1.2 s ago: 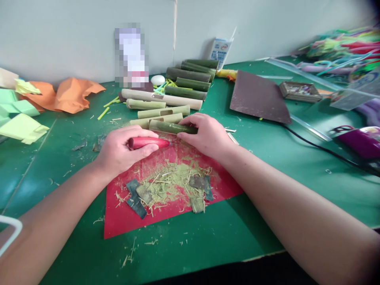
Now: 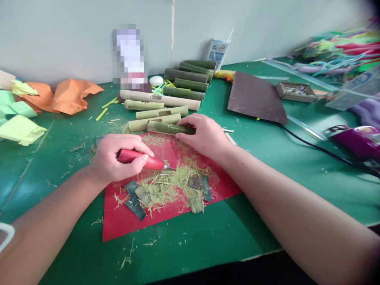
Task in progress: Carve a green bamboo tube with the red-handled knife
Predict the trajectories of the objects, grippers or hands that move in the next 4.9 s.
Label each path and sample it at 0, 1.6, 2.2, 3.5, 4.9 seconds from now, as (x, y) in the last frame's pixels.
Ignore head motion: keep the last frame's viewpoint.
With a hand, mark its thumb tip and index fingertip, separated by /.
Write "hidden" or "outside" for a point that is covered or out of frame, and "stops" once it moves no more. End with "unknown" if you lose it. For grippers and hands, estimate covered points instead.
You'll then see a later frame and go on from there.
red-handled carving knife: (144, 161) (128, 130) (136, 131) (141, 143) (140, 164)
green bamboo tube: (170, 128) (163, 159) (163, 159) (164, 161) (169, 156)
left hand: (146, 153)/(152, 158) (114, 123)/(118, 111) (134, 131)/(125, 105) (155, 152)/(156, 133) (160, 161)/(170, 156)
right hand: (179, 134)/(178, 127) (177, 161)/(173, 151) (175, 161)/(172, 152) (175, 162)/(172, 153) (174, 160)/(168, 152)

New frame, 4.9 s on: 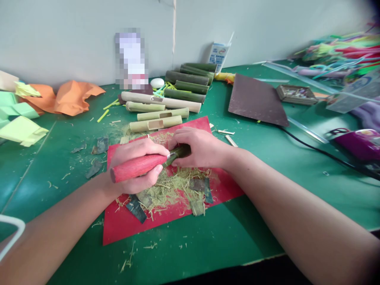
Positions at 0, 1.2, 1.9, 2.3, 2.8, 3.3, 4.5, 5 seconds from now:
red-handled carving knife: (141, 166) (135, 165) (123, 165) (115, 159) (138, 160) (135, 159) (136, 159) (137, 155)
left hand: (161, 163)/(171, 158) (159, 155)/(163, 157) (152, 152)/(155, 156) (148, 146)/(154, 147) (165, 152)/(166, 150) (161, 150)/(165, 152) (162, 151)/(166, 150) (162, 149)/(167, 149)

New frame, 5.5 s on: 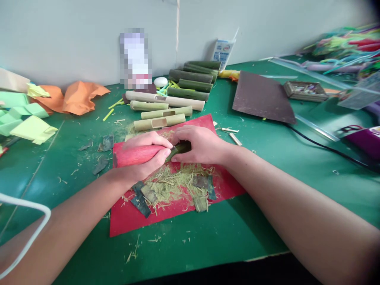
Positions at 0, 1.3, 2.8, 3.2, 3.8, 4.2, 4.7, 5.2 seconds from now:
red-handled carving knife: (141, 155) (130, 155) hidden (124, 163) (127, 161) (131, 169) (134, 170) (136, 169)
green bamboo tube: (172, 153) (167, 155) stops
left hand: (167, 148)/(171, 148) (157, 146)/(162, 151) unknown

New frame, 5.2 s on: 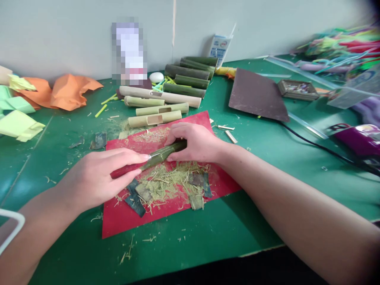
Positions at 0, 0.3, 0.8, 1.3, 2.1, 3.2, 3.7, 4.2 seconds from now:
red-handled carving knife: (129, 168) (131, 168) (132, 169) (133, 167) (136, 164) (141, 163) (149, 160) (130, 154)
left hand: (137, 169)/(147, 159) (138, 168)/(149, 159) (140, 168)/(151, 160) (140, 167)/(152, 158) (144, 165)/(153, 156) (148, 164)/(157, 154) (154, 162)/(163, 151) (132, 159)/(138, 146)

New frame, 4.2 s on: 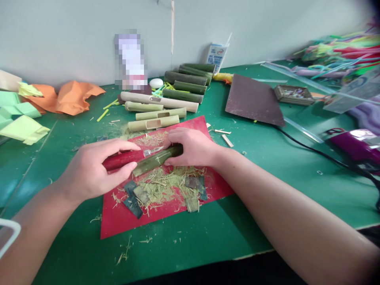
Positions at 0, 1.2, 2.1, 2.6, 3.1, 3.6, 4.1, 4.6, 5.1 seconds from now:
red-handled carving knife: (128, 158) (125, 152) (139, 162) (134, 160) (138, 164) stops
left hand: (131, 162)/(137, 150) (127, 154)/(129, 151) (134, 170)/(144, 171) (133, 164)/(140, 155) (133, 169)/(150, 159) (140, 169)/(150, 157) (138, 169)/(149, 159) (144, 167)/(152, 156) (139, 168)/(149, 159)

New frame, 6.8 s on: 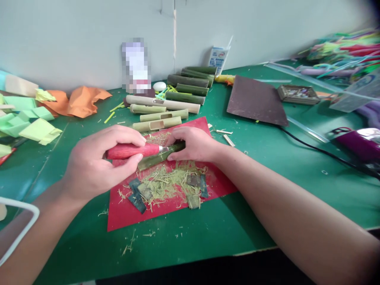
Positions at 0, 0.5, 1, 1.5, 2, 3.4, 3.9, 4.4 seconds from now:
red-handled carving knife: (135, 151) (137, 150) (134, 151) (138, 153) (141, 151) (138, 150) (128, 157) (132, 149)
green bamboo tube: (160, 156) (160, 156) (160, 157) (160, 156) (167, 152) (166, 152) (163, 154) (162, 154)
left hand: (138, 152)/(143, 146) (139, 153)/(145, 145) (142, 153)/(147, 147) (146, 157)/(152, 144) (163, 150)/(168, 147) (163, 146)/(166, 148) (154, 148)/(152, 153) (153, 139)/(158, 143)

